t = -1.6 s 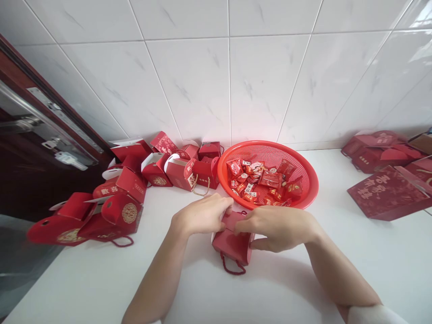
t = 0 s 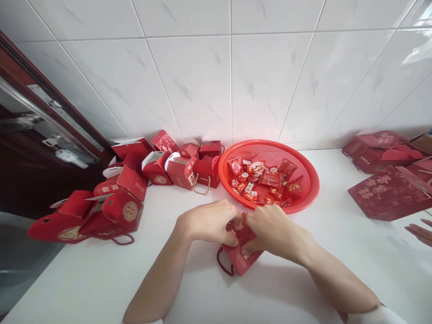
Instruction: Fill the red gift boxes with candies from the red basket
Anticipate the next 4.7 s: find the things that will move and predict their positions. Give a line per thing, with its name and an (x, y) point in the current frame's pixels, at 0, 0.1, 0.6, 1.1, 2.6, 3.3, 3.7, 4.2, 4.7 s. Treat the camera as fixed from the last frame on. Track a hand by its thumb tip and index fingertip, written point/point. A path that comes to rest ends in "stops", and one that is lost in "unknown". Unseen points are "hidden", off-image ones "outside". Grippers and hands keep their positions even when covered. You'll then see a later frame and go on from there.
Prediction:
red gift box with white lettering: (242, 247) (242, 247) (242, 250) (249, 270) (249, 246) (249, 244) (249, 242) (252, 243) (259, 250)
left hand: (234, 244)/(229, 238) (233, 241)/(229, 235) (236, 243)/(233, 232) (242, 255)/(240, 249) (248, 234)/(250, 201) (246, 233)/(245, 205) (247, 233)/(243, 207) (250, 230)/(253, 215) (240, 217)/(251, 196)

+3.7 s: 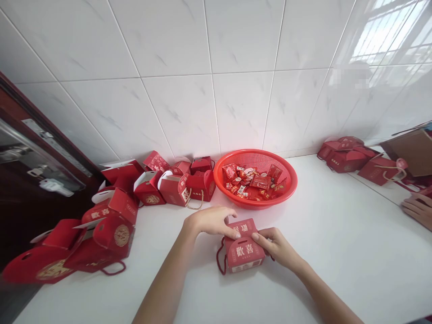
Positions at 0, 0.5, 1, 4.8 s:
red gift box with white lettering: (244, 246) (246, 244) (250, 244) (359, 188)
red gift box with round gold emblem: (111, 240) (111, 240) (111, 240) (146, 233)
left hand: (241, 239)/(236, 216) (244, 235)/(246, 222) (232, 221)/(241, 202) (130, 221)/(131, 214)
right hand: (250, 232)/(265, 249) (255, 232)/(272, 244) (284, 214)/(286, 222) (275, 205)/(269, 206)

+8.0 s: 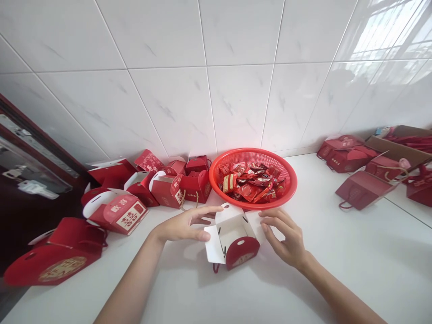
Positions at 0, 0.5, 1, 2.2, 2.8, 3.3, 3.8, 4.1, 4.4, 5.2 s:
red candy packet with cartoon print: hidden hidden hidden hidden (236, 175) (245, 178) (254, 170) (253, 171) (253, 177) (252, 177)
left hand: (212, 240)/(224, 209) (217, 181)/(225, 184) (220, 183)/(221, 187) (228, 173)/(234, 168) (234, 171)/(234, 174) (241, 174)/(235, 172) (242, 161)/(247, 169) (246, 167)/(248, 171) (246, 169)/(245, 176) (245, 168)/(243, 176)
right hand: (266, 223)/(261, 227) (272, 218)/(267, 221) (272, 218)/(268, 222) (276, 213)/(273, 218) (276, 214)/(272, 218) (261, 184)/(261, 178) (258, 169)/(258, 167) (257, 171)/(255, 167) (257, 169)/(257, 172) (262, 167)/(261, 170)

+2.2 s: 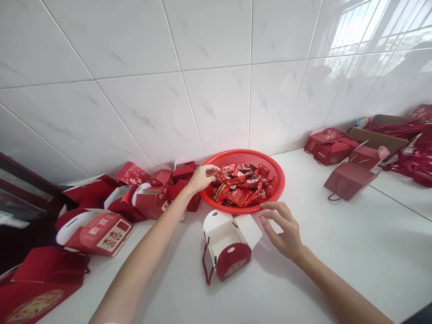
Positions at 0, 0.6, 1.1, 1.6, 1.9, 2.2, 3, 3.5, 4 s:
red candy packet with cartoon print: hidden (223, 180) (231, 183) (240, 174) (239, 174) (239, 181) (238, 182) (253, 170) (252, 171)
left hand: (216, 178)/(222, 172) (220, 177)/(221, 179) (227, 179)/(221, 178) (227, 165)/(234, 173) (231, 172)/(235, 175) (231, 174)/(232, 180) (230, 173)/(230, 180) (229, 180)/(231, 181) (225, 197)/(238, 180)
right hand: (265, 216)/(262, 222) (265, 217)/(261, 222) (247, 188)/(248, 181) (243, 172)/(244, 170) (242, 175)/(241, 170) (242, 173)/(243, 175) (246, 171)/(246, 173) (264, 164)/(265, 168) (263, 164)/(265, 168)

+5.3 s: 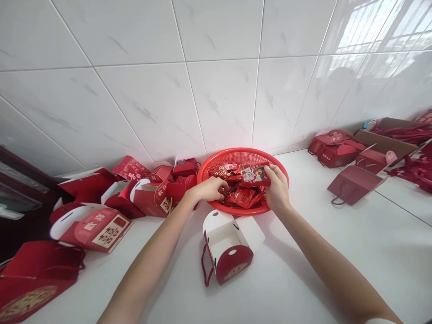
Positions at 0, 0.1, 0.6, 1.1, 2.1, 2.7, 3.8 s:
small dark red candy with round white label: (224, 190) (223, 182) (238, 179) (240, 178) (242, 177) (248, 171) (247, 173)
left hand: (227, 197)/(229, 193) (227, 187)/(229, 184) (242, 169)/(241, 171) (242, 179)/(243, 169) (236, 174)/(231, 180) (225, 187)/(237, 183) (237, 186)/(233, 183)
right hand: (263, 164)/(266, 168) (261, 165)/(264, 170) (250, 169)/(252, 173) (245, 176)/(248, 170) (247, 173)/(250, 168) (253, 169)/(258, 166) (252, 170)/(256, 166)

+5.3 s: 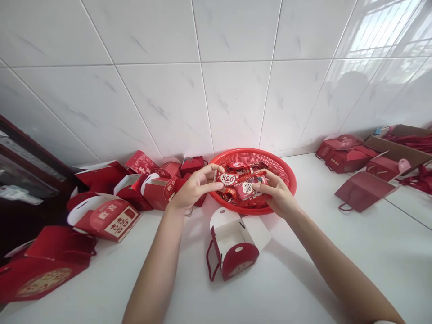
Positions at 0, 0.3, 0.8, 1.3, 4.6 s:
red gift box with round gold emblem: (234, 244) (234, 244) (238, 257) (244, 272) (238, 269)
red candy packet with cartoon print: (254, 186) (242, 218) (230, 250) hidden hidden
small dark red candy with round white label: (247, 188) (234, 225) (227, 255) hidden hidden
red 520 candy packet: (227, 179) (208, 186) (215, 206) (218, 213) hidden
left hand: (225, 184)/(224, 175) (202, 190)/(204, 179) (209, 209)/(213, 199) (211, 216)/(217, 205) (232, 258)/(238, 241)
right hand: (252, 184)/(251, 175) (238, 216)/(233, 203) (233, 245)/(215, 247) (243, 256)/(222, 263) (245, 281)/(242, 280)

